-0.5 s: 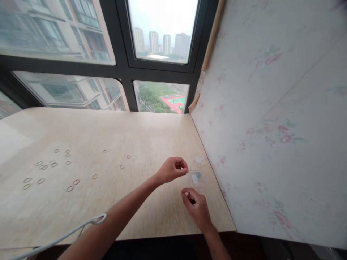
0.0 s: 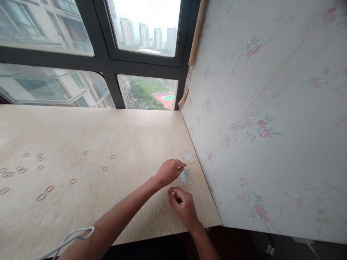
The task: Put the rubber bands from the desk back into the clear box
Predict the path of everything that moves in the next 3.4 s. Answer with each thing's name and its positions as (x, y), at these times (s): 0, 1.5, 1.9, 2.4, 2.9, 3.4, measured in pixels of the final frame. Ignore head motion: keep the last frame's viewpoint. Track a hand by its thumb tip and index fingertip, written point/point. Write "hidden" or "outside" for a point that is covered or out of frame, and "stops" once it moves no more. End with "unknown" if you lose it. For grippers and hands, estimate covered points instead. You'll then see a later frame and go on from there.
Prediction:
green rubber band: (40, 159) (40, 159) (43, 161) (70, 162) (100, 160) (164, 168)
left hand: (182, 168)/(187, 168) (121, 191)/(123, 194) (118, 190)/(122, 191) (119, 189)/(124, 187) (116, 182)/(121, 182) (116, 181)/(120, 181)
right hand: (170, 194)/(167, 195) (34, 167)/(39, 161) (43, 164)/(44, 163) (69, 164)/(68, 164) (97, 160)/(101, 159) (164, 165)/(166, 170)

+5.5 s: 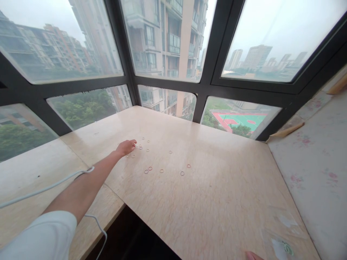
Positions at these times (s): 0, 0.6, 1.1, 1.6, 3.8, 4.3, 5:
green rubber band: (134, 146) (138, 140) (190, 155) (287, 227) hidden hidden hidden
green rubber band: (182, 173) (182, 173) (182, 173) (182, 173) (184, 176) (195, 184) (284, 242)
left hand: (134, 148)/(137, 145) (138, 144)/(140, 141) (192, 154)/(191, 152) (282, 224)/(290, 230) (220, 209)/(222, 211) (219, 208)/(223, 205) (224, 206)/(225, 212)

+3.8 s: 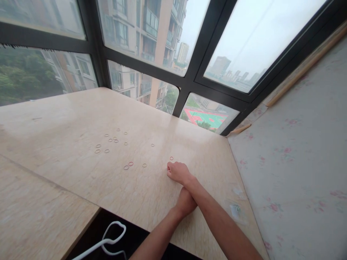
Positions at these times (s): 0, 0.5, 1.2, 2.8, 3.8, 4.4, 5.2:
green rubber band: (168, 169) (180, 175) (239, 206) hidden hidden hidden hidden
green rubber band: (126, 168) (126, 168) (126, 168) (126, 169) (233, 200) hidden hidden
left hand: (200, 192)/(201, 194) (199, 192)/(202, 189) (204, 189)/(204, 194) (128, 166)/(127, 170) (231, 195)/(234, 200) (168, 173)/(167, 173) (129, 164)/(130, 167)
right hand: (170, 170)/(169, 170) (183, 178)/(180, 177) (240, 205)/(237, 206) unknown

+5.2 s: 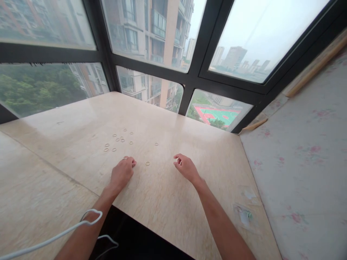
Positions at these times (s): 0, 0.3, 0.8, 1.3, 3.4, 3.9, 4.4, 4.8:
red rubber band: (134, 163) (134, 164) (174, 172) (215, 193) hidden hidden hidden hidden
red rubber band: (175, 157) (175, 159) (194, 169) (254, 209) hidden hidden hidden hidden
dark red rubber band: (123, 140) (123, 140) (123, 140) (123, 140) (123, 140) (123, 144) (141, 153) (169, 158)
left hand: (133, 162)/(134, 165) (132, 164)/(134, 165) (175, 172)/(171, 176) (219, 192)/(214, 198) unknown
right hand: (176, 163)/(173, 160) (176, 158)/(176, 161) (196, 167)/(197, 174) (258, 209)/(254, 213) (126, 147)/(126, 144) (124, 146)/(126, 148) (139, 147)/(138, 148) (172, 154)/(172, 159)

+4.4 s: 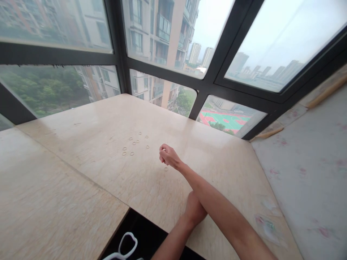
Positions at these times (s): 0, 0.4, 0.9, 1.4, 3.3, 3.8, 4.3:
dark red rubber band: (161, 158) (194, 165) (251, 206) (274, 220) hidden hidden hidden
yellow rubber band: (124, 149) (124, 149) (124, 149) (124, 149) (120, 148) (126, 145) (168, 149)
left hand: (210, 199)/(209, 204) (205, 195)/(203, 200) (211, 191)/(211, 192) (212, 191)/(211, 192) (120, 152)/(124, 146) (125, 150)/(128, 147) (171, 151)/(169, 148)
right hand: (160, 152)/(159, 153) (199, 162)/(198, 166) (258, 209)/(247, 207) (279, 223)/(269, 217) unknown

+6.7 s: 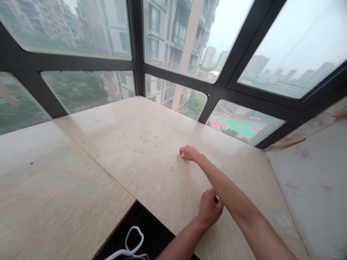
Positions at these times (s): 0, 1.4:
yellow rubber band: (181, 154) (260, 221)
right hand: (179, 156)/(180, 154) (263, 221)/(257, 221)

